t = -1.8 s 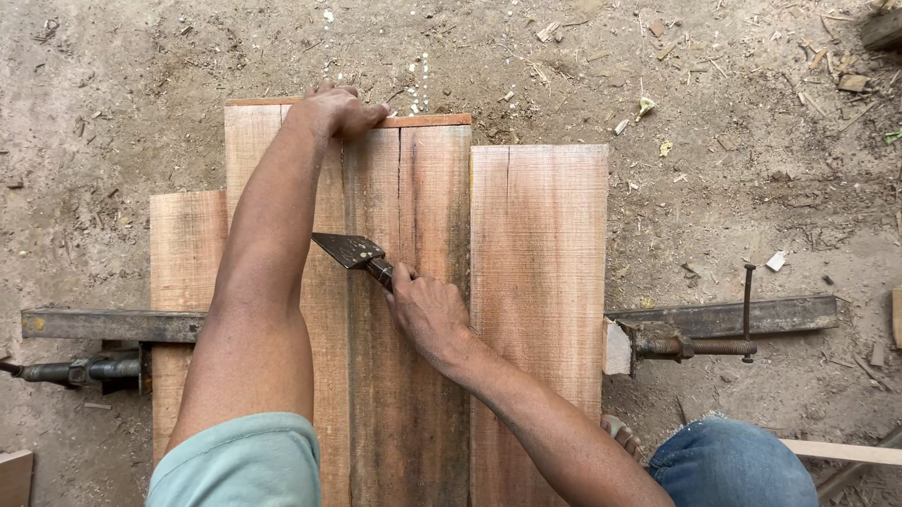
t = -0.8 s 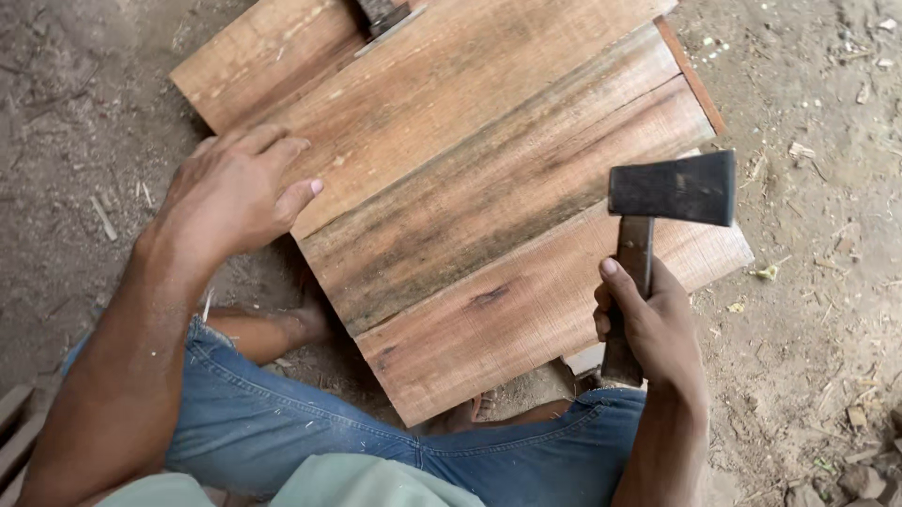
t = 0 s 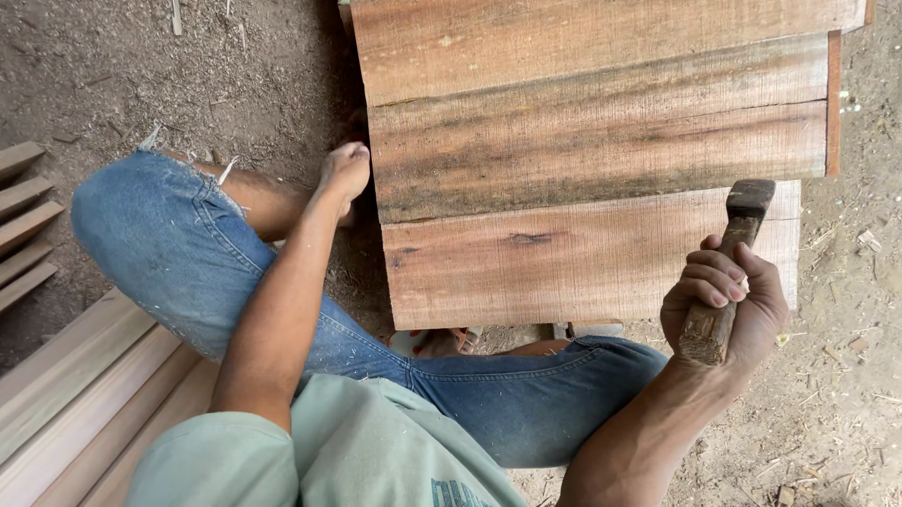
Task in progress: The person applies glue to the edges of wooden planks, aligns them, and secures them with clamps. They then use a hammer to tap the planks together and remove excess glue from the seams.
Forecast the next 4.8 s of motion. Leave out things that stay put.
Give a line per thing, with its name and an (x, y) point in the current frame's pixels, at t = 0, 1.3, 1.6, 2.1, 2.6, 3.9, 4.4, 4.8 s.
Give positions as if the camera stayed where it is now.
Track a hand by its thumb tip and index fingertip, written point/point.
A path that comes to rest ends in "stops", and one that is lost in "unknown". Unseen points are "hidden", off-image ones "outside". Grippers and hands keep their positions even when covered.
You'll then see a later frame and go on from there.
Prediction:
small hatchet with wooden handle: (733, 253) (497, 229) (484, 232) (479, 226) (470, 242) (447, 281) outside (398, 429)
left hand: (363, 149)/(362, 146) (383, 202)/(390, 218) (387, 205)/(391, 220) (385, 203)/(397, 215) (386, 199)/(387, 212) (366, 187)/(383, 193) (355, 160)/(369, 174) (372, 159)/(375, 176)
right hand: (751, 252)/(729, 240) (494, 256)/(518, 260) (492, 252)/(514, 261) (483, 254)/(507, 262) (479, 269)/(505, 270) (447, 318)/(464, 337) outside (408, 398)/(397, 396)

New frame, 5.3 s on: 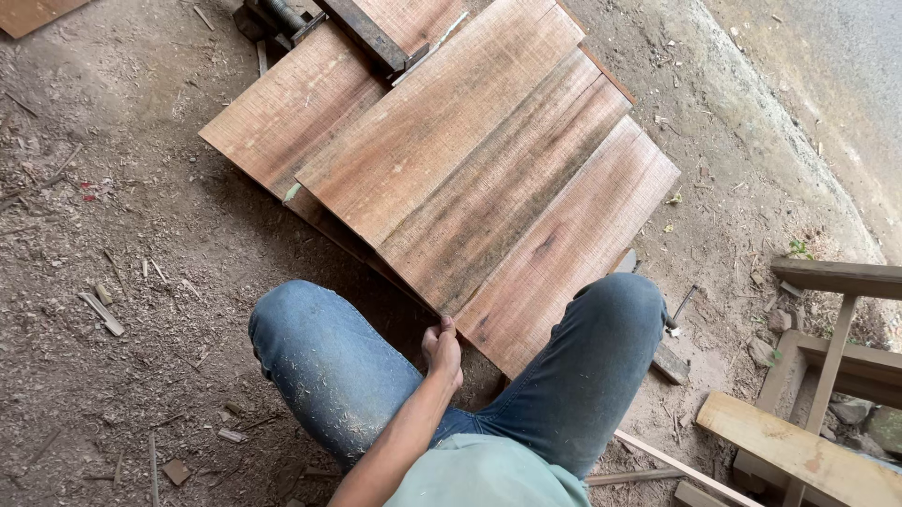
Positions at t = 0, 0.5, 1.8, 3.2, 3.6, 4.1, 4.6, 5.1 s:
rusty bar clamp with screw handle: (662, 331) (662, 331) (662, 331) (669, 285) (727, 280) (697, 276) (679, 292) (682, 289)
left hand: (445, 318)/(450, 325) (438, 324)/(455, 325) (472, 339)/(475, 345) (600, 272)/(630, 236) (608, 270)/(646, 228) (616, 257)/(653, 220) (615, 261)/(647, 230) (618, 266)/(646, 234)
right hand: (582, 411)/(576, 426) (592, 475)/(583, 489) (558, 423)/(547, 430) (682, 286)/(673, 285) (689, 301)/(694, 283) (676, 302)/(668, 294) (669, 304)/(651, 319) (692, 301)/(670, 316)

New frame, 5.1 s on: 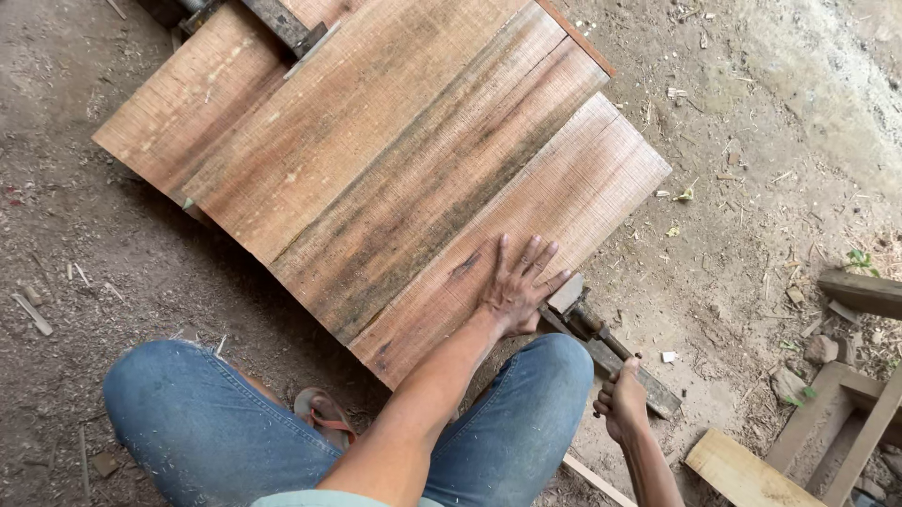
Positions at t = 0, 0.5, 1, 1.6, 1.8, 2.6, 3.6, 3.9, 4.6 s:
rusty bar clamp with screw handle: (609, 345) (620, 349) (621, 351) (611, 347) (607, 340) (590, 336) (526, 353) (534, 356) (565, 356)
left hand: (539, 307)/(572, 269) (521, 325)/(557, 285) (514, 314)/(552, 288) (519, 315)/(550, 290) (513, 318)/(543, 289) (510, 308)/(538, 275) (554, 416)/(545, 385) (555, 410)/(546, 394) (568, 412)/(559, 394)
right hand: (642, 358)/(612, 375) (647, 375)/(629, 392) (646, 371)/(620, 389) (623, 379)/(612, 377) (618, 388)/(618, 387) (598, 382)/(586, 390) (560, 419)/(545, 421) (594, 435)/(573, 429) (633, 406)/(599, 413)

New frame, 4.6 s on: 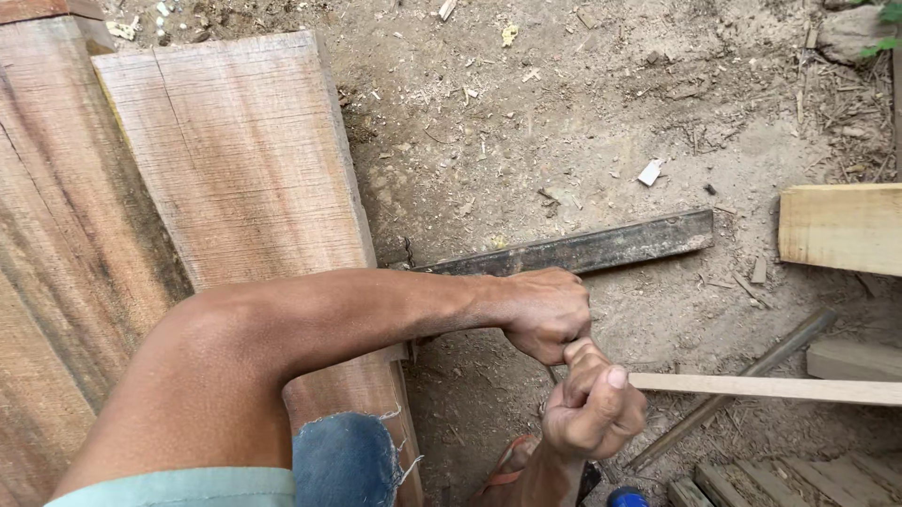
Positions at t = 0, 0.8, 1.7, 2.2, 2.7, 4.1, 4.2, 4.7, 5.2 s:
rusty bar clamp with screw handle: (521, 268) (513, 311) (498, 316) (504, 300) (519, 297) (537, 327) (534, 322) (518, 318) (515, 307)
left hand: (569, 346)/(544, 334) (427, 33)/(370, 7) (394, 41)/(369, 81) (369, 63)/(353, 100) (361, 75)/(354, 98) (382, 111)/(381, 106) (373, 106)/(374, 105) (299, 116)/(304, 140) (291, 115)/(304, 133)
right hand: (616, 375)/(579, 409) (614, 307)/(568, 334) (645, 317)/(590, 347) (663, 311)/(607, 335) (635, 221)/(611, 275) (594, 202)/(580, 216) (570, 206)/(570, 224) (518, 195)/(525, 212) (511, 200)/(523, 210)

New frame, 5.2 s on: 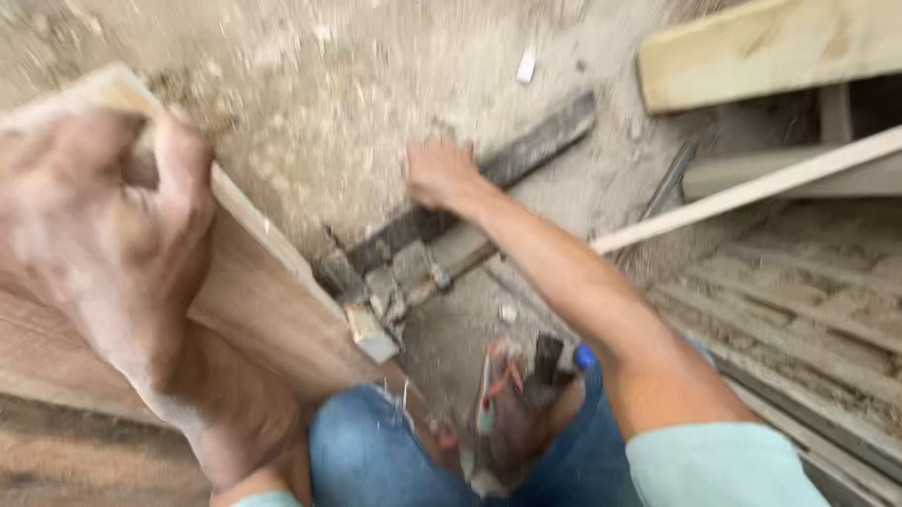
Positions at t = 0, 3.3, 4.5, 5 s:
rusty bar clamp with screw handle: (448, 253) (472, 237) (465, 263) (469, 258)
right hand: (407, 157)/(423, 162) (503, 246)/(491, 246) (517, 266)/(494, 280) (522, 266)/(502, 281)

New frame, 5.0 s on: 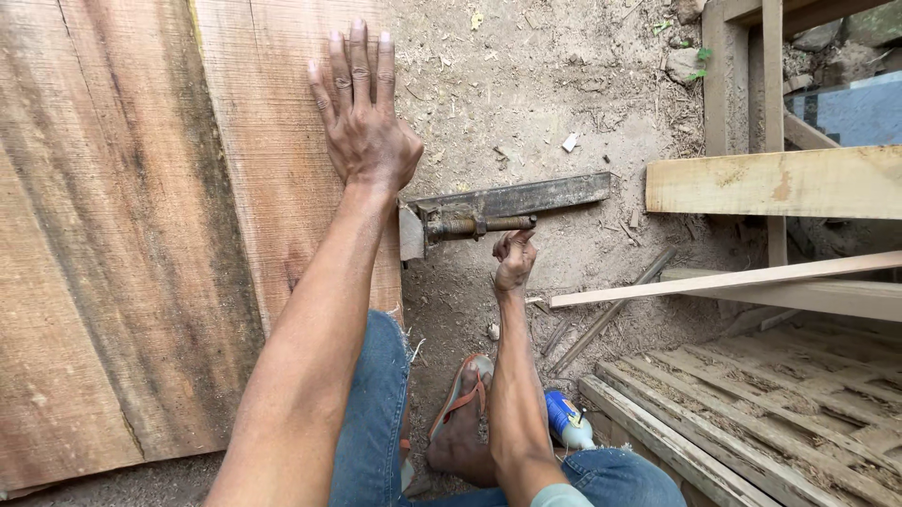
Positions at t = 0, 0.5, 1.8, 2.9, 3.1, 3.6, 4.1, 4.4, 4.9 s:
rusty bar clamp with screw handle: (490, 217) (483, 207) (486, 171) (481, 160) (483, 168) (478, 185) (491, 190) (485, 169) (482, 150)
left hand: (373, 107)/(373, 26) (365, 98)/(366, 22) (176, 382)/(182, 383) unknown
right hand: (533, 231)/(509, 248) (524, 218)/(511, 257) (538, 183)/(527, 219) (531, 166)/(517, 205) (528, 171)/(523, 210) (527, 196)/(524, 234) (519, 236)/(521, 249) (527, 220)/(532, 232) (531, 191)/(545, 210)

